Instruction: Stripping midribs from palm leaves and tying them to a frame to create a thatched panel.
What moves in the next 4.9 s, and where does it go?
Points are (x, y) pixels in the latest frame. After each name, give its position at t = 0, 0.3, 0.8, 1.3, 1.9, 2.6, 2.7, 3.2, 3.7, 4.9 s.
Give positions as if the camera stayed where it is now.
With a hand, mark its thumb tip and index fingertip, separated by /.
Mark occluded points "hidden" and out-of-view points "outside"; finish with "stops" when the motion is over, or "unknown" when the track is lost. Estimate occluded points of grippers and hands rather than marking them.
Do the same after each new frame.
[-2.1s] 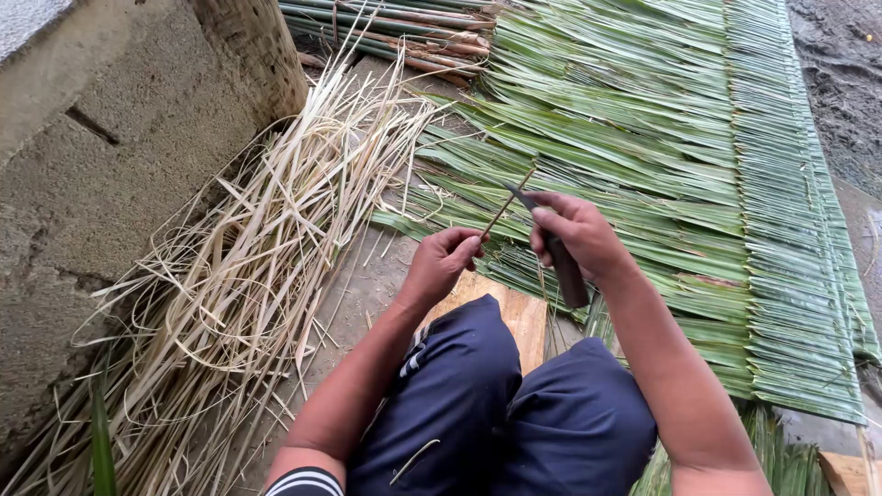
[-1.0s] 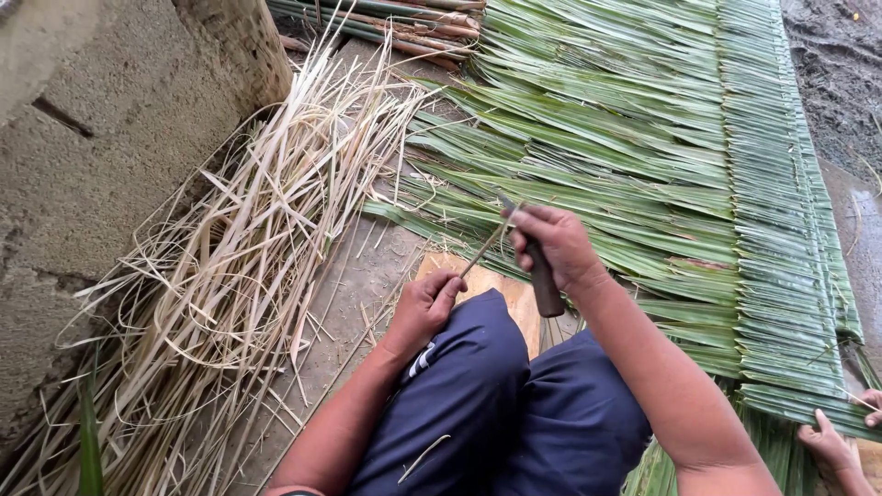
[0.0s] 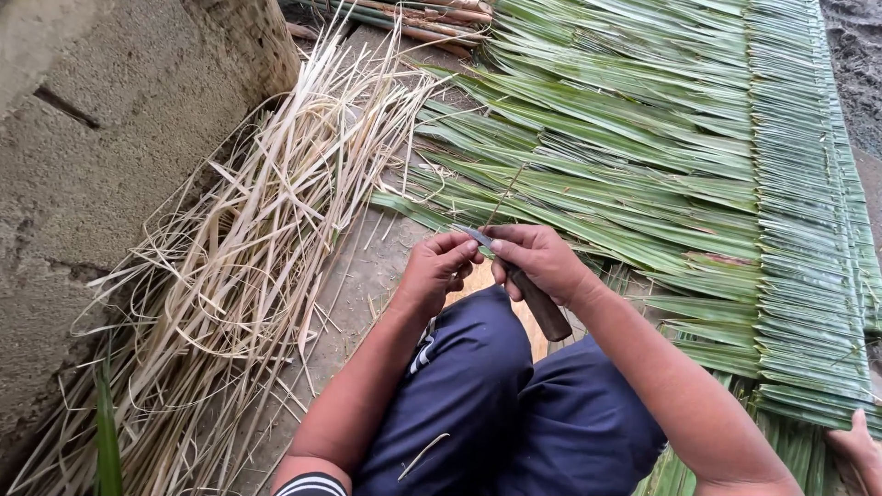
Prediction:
knife with dark wooden handle: (521, 282) (524, 278) (565, 244) (522, 285) (524, 283) (549, 277) (531, 288) (531, 279) (533, 282) (562, 267)
long thin green palm strip: (485, 229) (486, 238) (465, 263) (476, 236) (488, 244) (482, 251) (491, 241) (485, 250) (483, 246) (462, 256)
left hand: (476, 242)/(479, 239) (474, 250)/(478, 243) (460, 272)/(464, 266) (464, 243)/(468, 245) (474, 257)/(479, 256) (476, 258)/(480, 252) (479, 256)/(483, 252) (478, 258)/(482, 254) (470, 256)/(480, 256) (453, 267)/(464, 270)
right hand: (494, 246)/(479, 229) (498, 239)/(486, 227) (552, 200)/(541, 191) (490, 252)/(472, 231) (494, 248)/(481, 242) (521, 243)/(507, 218) (497, 259)/(481, 236) (503, 242)/(494, 236) (507, 247)/(496, 222) (542, 218)/(537, 209)

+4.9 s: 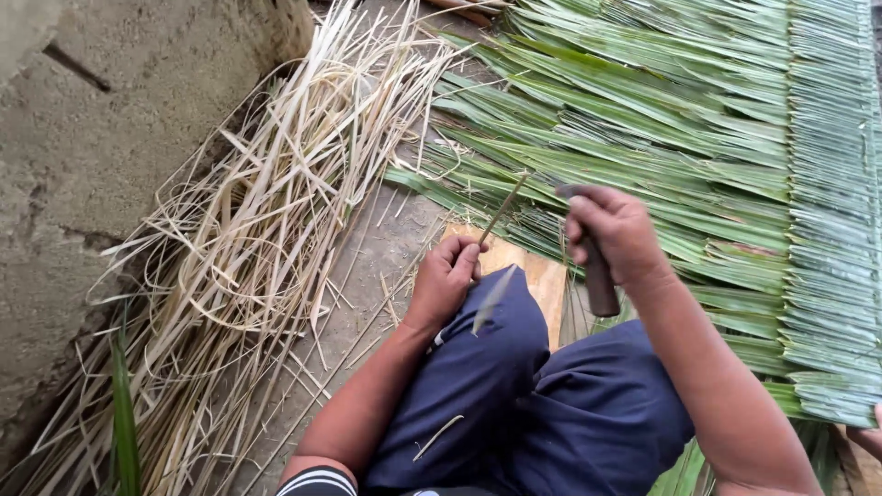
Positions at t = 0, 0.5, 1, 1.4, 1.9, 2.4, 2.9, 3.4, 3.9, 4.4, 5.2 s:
knife with dark wooden handle: (590, 251) (544, 272) (555, 266) (599, 234) (552, 271) (549, 268) (590, 237) (547, 266) (551, 260) (583, 235) (548, 269)
long thin green palm strip: (485, 236) (512, 228) (511, 234) (517, 241) (513, 232) (514, 229) (512, 241) (513, 219) (511, 230) (519, 236) (514, 222)
left hand: (475, 247)/(486, 250) (498, 238)/(500, 244) (499, 240)/(505, 249) (504, 247)/(509, 254) (508, 238)/(505, 236) (508, 240)/(506, 233) (507, 246)/(507, 240) (504, 233)/(510, 229) (502, 240)/(511, 230) (506, 250)/(514, 242) (501, 233)/(507, 233)
right hand: (572, 199)/(567, 190) (515, 241)/(498, 225) (523, 232)/(512, 219) (594, 183)/(583, 179) (522, 239)/(505, 220) (518, 233)/(511, 229) (578, 178)/(570, 178) (520, 231)/(504, 212) (526, 218)/(519, 220) (565, 187)/(562, 188) (513, 235)/(501, 221)

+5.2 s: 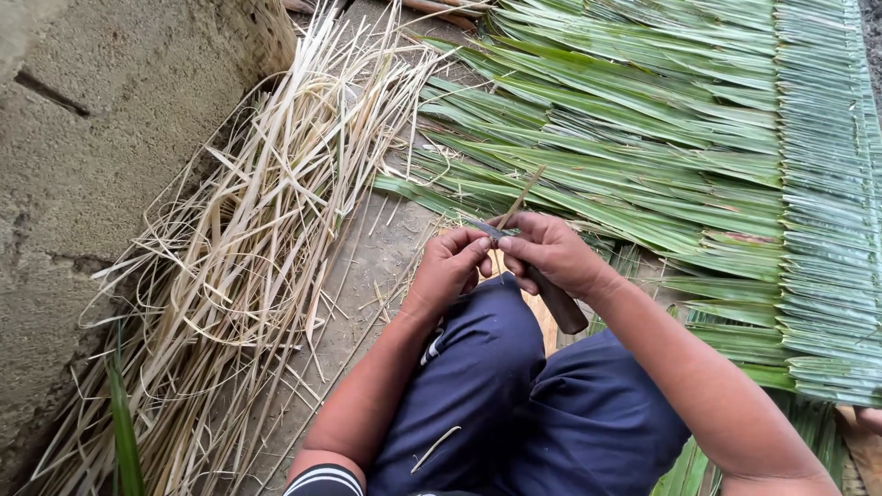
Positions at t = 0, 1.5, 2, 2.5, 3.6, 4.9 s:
knife with dark wooden handle: (535, 276) (606, 228) (534, 273) (572, 245) (553, 254) (545, 268)
long thin green palm strip: (499, 229) (485, 257) (490, 237) (485, 252) (495, 243) (498, 241)
left hand: (487, 240)/(494, 239) (477, 267)/(485, 268) (484, 247)/(493, 244) (477, 259)/(486, 259) (482, 253)/(489, 259) (487, 250)/(493, 248)
right hand: (498, 243)/(485, 229) (606, 165)/(595, 160) (501, 236)/(492, 224) (561, 188)/(551, 183) (526, 214)/(512, 206) (516, 229)/(511, 234)

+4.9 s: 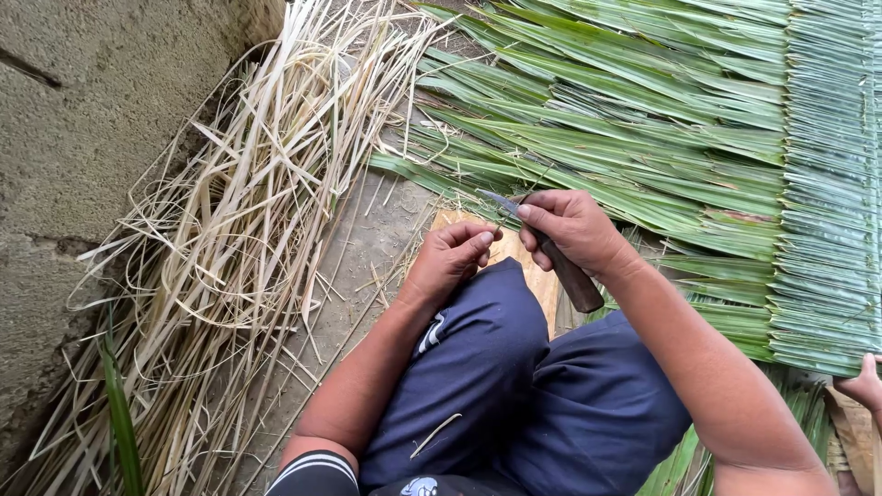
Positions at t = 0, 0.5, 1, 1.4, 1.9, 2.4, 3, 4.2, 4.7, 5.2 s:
knife with dark wooden handle: (551, 254) (613, 212) (580, 292) (611, 225) (582, 240) (582, 249) (605, 242) (586, 250) (541, 261) (557, 260)
long thin green palm strip: (502, 225) (489, 237) (475, 209) (477, 231) (521, 207) (529, 223) (484, 249) (491, 240) (493, 224) (494, 227)
left hand: (490, 234)/(496, 231) (481, 241)/(489, 243) (492, 200)/(500, 177) (516, 173)/(532, 162) (541, 197)/(542, 188) (534, 225)/(537, 211) (506, 227)/(509, 214) (508, 225)/(509, 219) (507, 220)/(507, 217) (506, 221)/(504, 210)
right hand: (521, 212)/(516, 217) (607, 162)/(597, 153) (554, 294)/(542, 279) (590, 187)/(588, 186) (561, 211)/(551, 174) (555, 232)/(539, 202) (579, 211)/(573, 164) (560, 215)/(550, 172) (515, 227)/(498, 201) (531, 223)/(517, 196)

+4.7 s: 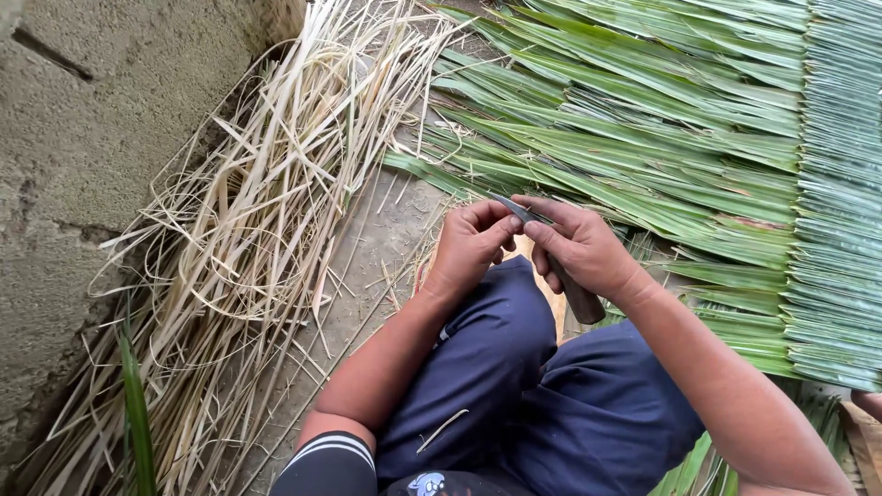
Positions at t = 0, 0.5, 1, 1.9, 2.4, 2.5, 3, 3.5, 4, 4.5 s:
knife with dark wooden handle: (554, 260) (570, 259) (552, 265) (554, 263) (566, 266) (558, 263) (574, 243) (585, 255) (551, 234) (552, 230)
long thin green palm strip: (507, 223) (507, 226) (507, 222) (509, 226) (505, 230) (503, 229) (502, 224) (415, 220) (501, 216) (510, 227)
left hand: (521, 219)/(520, 217) (520, 220)/(518, 210) (515, 214)/(511, 209) (516, 223)/(512, 215) (513, 222)/(515, 217) (513, 224)/(515, 219) (510, 219)/(513, 208) (418, 223)/(418, 215) (493, 222)/(497, 214) (503, 233)/(509, 229)
right hand: (529, 226)/(513, 200) (545, 222)/(532, 195) (526, 228)/(510, 199) (528, 224)/(513, 201) (537, 234)/(527, 192) (530, 241)/(515, 204) (552, 209)/(544, 189) (561, 209)/(552, 234) (529, 215)/(530, 233) (532, 214)/(539, 243)

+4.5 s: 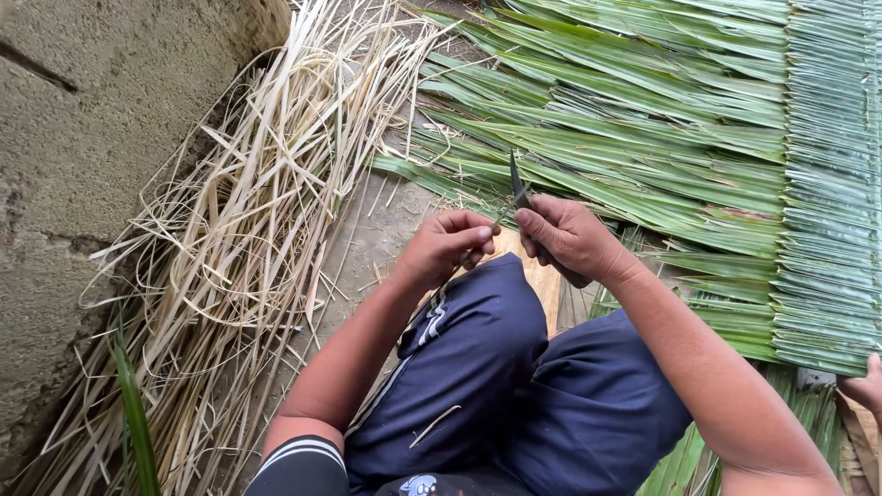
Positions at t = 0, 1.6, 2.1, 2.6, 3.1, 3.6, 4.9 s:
knife with dark wooden handle: (537, 227) (570, 184) (565, 181) (585, 182) (571, 195) (562, 196) (547, 207)
long thin green palm strip: (496, 226) (458, 293) (465, 251) (517, 215) (517, 227) (528, 203) (493, 238)
right hand: (516, 212)/(525, 241) (562, 155)/(559, 172) (560, 145)/(556, 167) (577, 157)/(568, 182) (558, 178)/(554, 200) (548, 186)/(547, 202) (533, 213)/(550, 219)

